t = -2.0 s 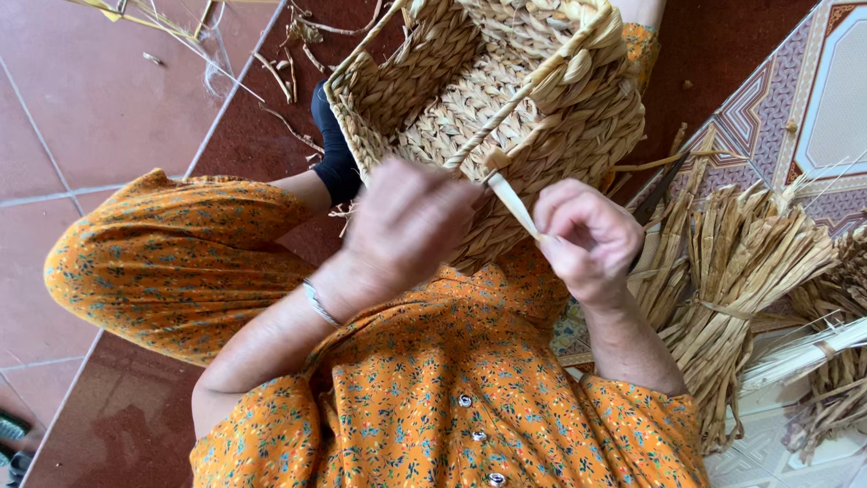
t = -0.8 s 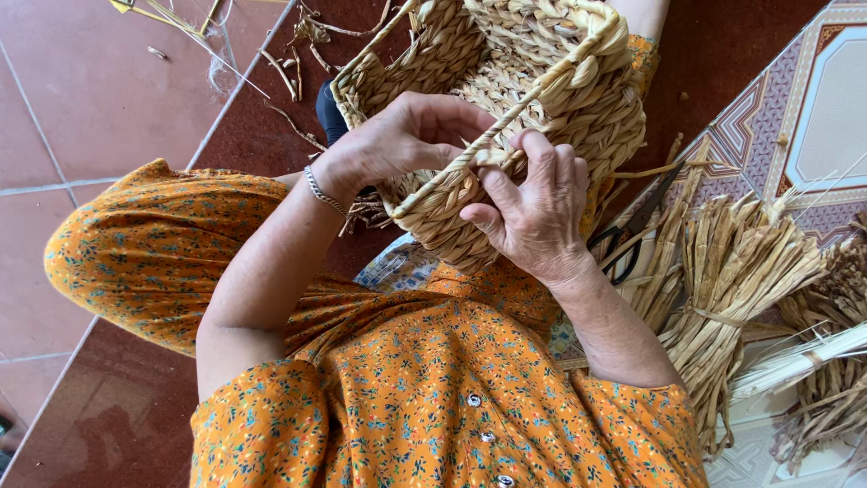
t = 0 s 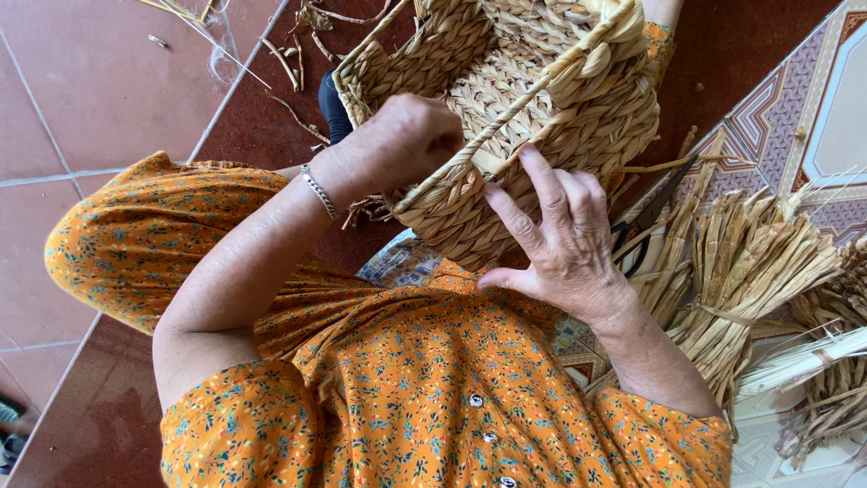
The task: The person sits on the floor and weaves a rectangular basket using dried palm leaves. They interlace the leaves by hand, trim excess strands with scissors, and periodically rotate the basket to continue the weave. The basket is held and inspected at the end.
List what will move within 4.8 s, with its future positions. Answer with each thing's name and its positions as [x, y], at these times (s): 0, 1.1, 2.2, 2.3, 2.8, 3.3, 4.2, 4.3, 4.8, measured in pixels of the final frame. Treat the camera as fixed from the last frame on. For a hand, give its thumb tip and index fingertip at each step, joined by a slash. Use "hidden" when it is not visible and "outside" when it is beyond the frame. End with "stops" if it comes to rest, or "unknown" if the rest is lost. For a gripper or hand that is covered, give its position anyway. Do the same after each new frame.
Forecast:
short pale dried leaf strip: [488, 161] [490, 163] [501, 196] [507, 208] [516, 223] [491, 142] [472, 174] [468, 176] [480, 170]
left hand: [454, 143]/[457, 141] [484, 177]/[486, 171] [466, 165]/[492, 141] [469, 155]/[490, 138] [483, 206]/[499, 142] [466, 128]/[488, 129] [425, 163]/[457, 153] [435, 168]/[458, 162] [465, 170]/[479, 163]
right hand: [478, 284]/[491, 190] [500, 270]/[492, 190] [527, 213]/[535, 221] [536, 231]/[546, 240] [544, 254]/[547, 260] [500, 164]/[509, 163] [503, 207]/[485, 191] [499, 211]/[481, 192] [503, 211]/[488, 193]

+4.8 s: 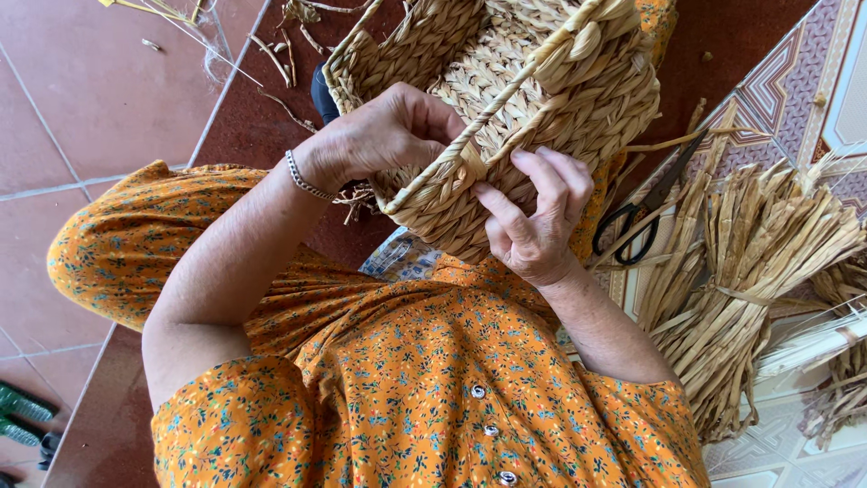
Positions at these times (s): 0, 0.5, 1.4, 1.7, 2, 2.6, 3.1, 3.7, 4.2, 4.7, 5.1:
short pale dried leaf strip: [471, 163] [473, 163] [477, 164] [481, 167] [490, 203] [497, 186] [496, 165] [494, 158] [494, 162] [492, 163] hidden
left hand: [456, 163]/[471, 156] [466, 174]/[487, 165] [461, 171]/[484, 168] [464, 166]/[487, 148] [468, 174]/[473, 117] [476, 161]/[492, 152] [497, 139]/[498, 146] [496, 155]/[499, 147] [497, 161]/[501, 147] [494, 161]/[504, 147] [502, 141]/[499, 145]
right hand: [495, 204]/[479, 187] [496, 199]/[485, 185] [477, 184]/[496, 174] [484, 183]/[494, 186] [501, 220]/[511, 224] [511, 194]/[519, 195] [502, 154]/[523, 156] [502, 159]/[511, 156] [503, 168]/[511, 159] [500, 170]/[507, 161] [528, 162]/[569, 133]

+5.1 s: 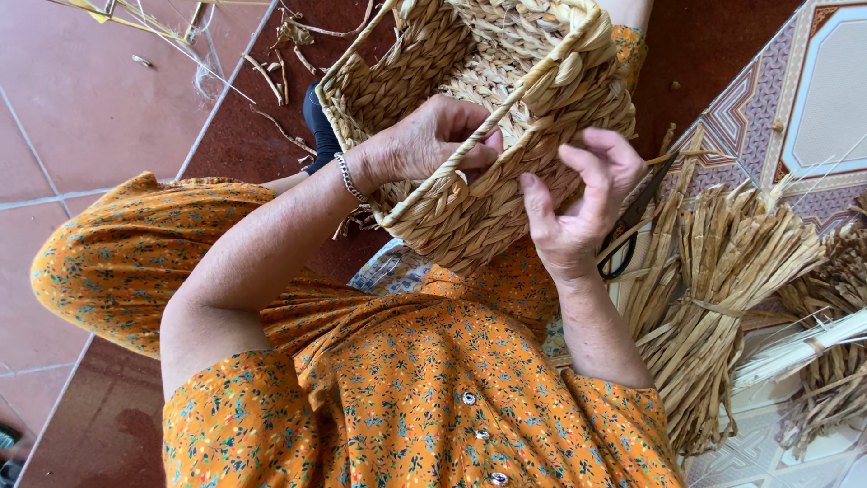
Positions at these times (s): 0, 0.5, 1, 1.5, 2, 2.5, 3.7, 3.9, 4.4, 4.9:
woven rectangular basket: [477, 118] [489, 125] [468, 135] [377, 147] [395, 157] [386, 152] [446, 91] [455, 76] [435, 84] [464, 51]
left hand: [495, 154]/[493, 158] [483, 116]/[506, 118] [412, 176]/[437, 123] [330, 106]/[345, 116] [394, 141]/[413, 133] [365, 131]/[365, 156] [340, 215]/[316, 218] [341, 175]/[331, 142] [386, 87]/[380, 92] [365, 66]/[366, 82]
right hand: [521, 173]/[559, 147] [588, 153]/[652, 109] [552, 168]/[595, 113] [453, 194]/[470, 146] [470, 203]/[502, 116] [469, 191]/[485, 125] [620, 18]/outside [601, 46]/[601, 21] [559, 64]/[567, 38] [567, 103]/[596, 53]

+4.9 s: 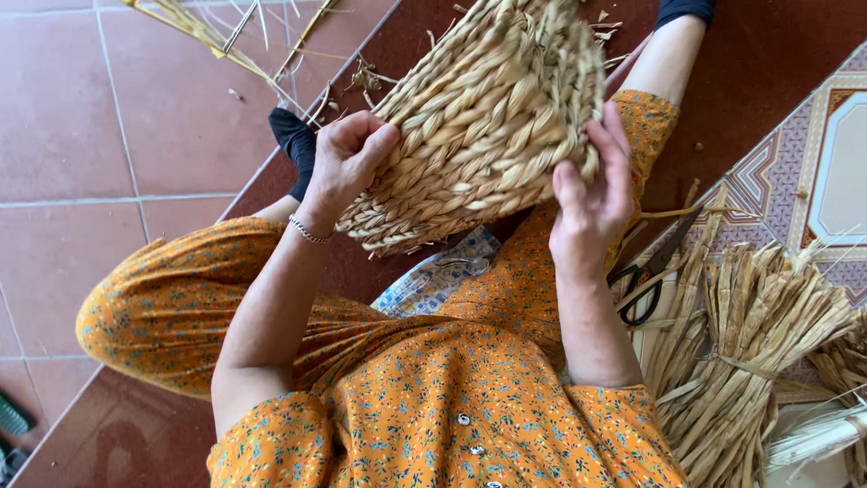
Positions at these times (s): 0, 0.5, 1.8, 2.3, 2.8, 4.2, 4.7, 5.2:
woven rectangular basket: [477, 122] [507, 135] [522, 162] [501, 179] [501, 200] [510, 216] [517, 205] [511, 230]
long greenish-tan dried leaf strip: hidden [670, 53] [670, 53] [670, 53] [702, 130] [624, 77] [633, 63] [631, 98]
black-handled scissors: [653, 267] [653, 267] [653, 267] [653, 267] [653, 267] [653, 267] [653, 267] [674, 307]
left hand: [392, 131]/[393, 143] [376, 149]/[396, 131] [543, 165]/[553, 167] [534, 199]/[550, 158] [511, 265]/[537, 226] [620, 128]/[625, 112] [648, 96]/[638, 94] [631, 126]/[635, 118]
right hand: [563, 170]/[590, 128] [463, 272]/[480, 255] [565, 210]/[571, 194] [658, 133]/[630, 128] [675, 146]/[665, 142] [610, 311]/[624, 316] [630, 317]/[640, 320] [649, 331]/[665, 317]

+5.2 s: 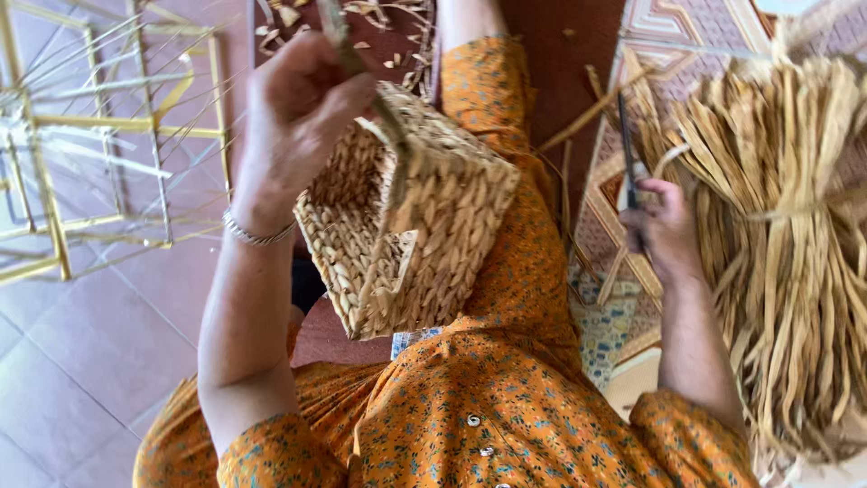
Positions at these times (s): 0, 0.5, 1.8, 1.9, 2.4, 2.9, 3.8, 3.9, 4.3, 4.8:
woven rectangular basket: [400, 214] [404, 217] [398, 182] [398, 182] [391, 139] [382, 149] [405, 157] [407, 158] [390, 173] [393, 176]
long greenish-tan dried leaf strip: [349, 61] [442, 66] [596, 178] [593, 204] [632, 204] [641, 207] [477, 153] [458, 148] [423, 145] [424, 144]
black-handled scissors: [630, 176] [530, 203] [646, 156] [634, 179] [686, 204] [668, 202] [622, 221] stops
left hand: [364, 82]/[361, 73] [443, 90]/[435, 81] [533, 236]/[534, 229] [552, 261]/[569, 243] [405, 216]/[410, 201] [358, 213]/[346, 181] [349, 185]/[352, 172] [351, 181]/[357, 169] [346, 143]/[367, 130] [393, 159]/[400, 137]
right hand: [624, 213]/[639, 189] [565, 281]/[543, 183] [596, 220]/[612, 163] [589, 229]/[594, 204] [674, 228]/[698, 209] [675, 198]/[683, 200] [489, 158]/[487, 153] [469, 156]/[466, 151] [424, 149]/[434, 143] [413, 152]/[409, 138]

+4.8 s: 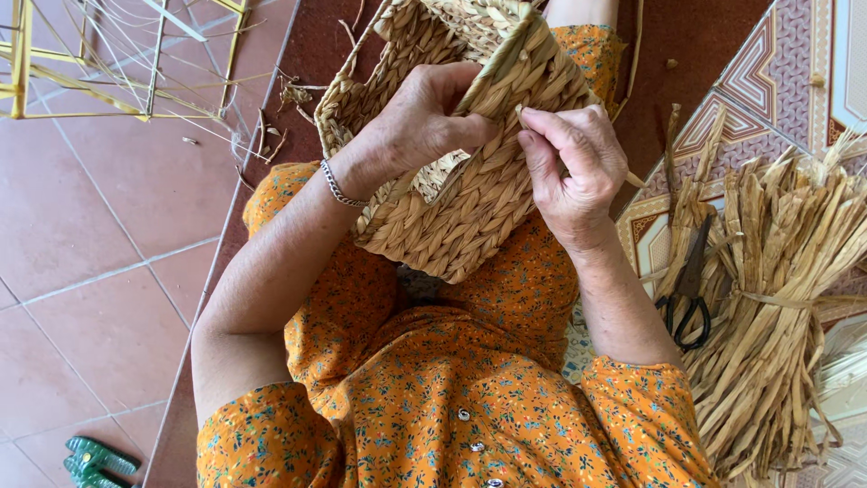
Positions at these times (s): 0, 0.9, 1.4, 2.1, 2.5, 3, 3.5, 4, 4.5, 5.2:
long greenish-tan dried leaf strip: [542, 129] [547, 144] [542, 134] [539, 133] [589, 143] [559, 178] [532, 177] [493, 149] [516, 157] [490, 153]
left hand: [489, 127]/[504, 105] [452, 105]/[495, 104] [507, 115]/[522, 105] [502, 104]/[501, 114] [479, 135]/[474, 148] [474, 164]/[477, 165] [480, 160]/[486, 162] [488, 167]/[467, 101] [466, 140]/[484, 135] [466, 133]/[475, 111]
right hand: [519, 131]/[529, 115] [517, 130]/[518, 125] [528, 128]/[529, 123] [532, 138]/[538, 111] [534, 138]/[544, 130] [576, 202]/[564, 178] [555, 201]/[570, 205] [508, 153]/[530, 171] [593, 144]/[592, 147] [526, 158]/[501, 147]

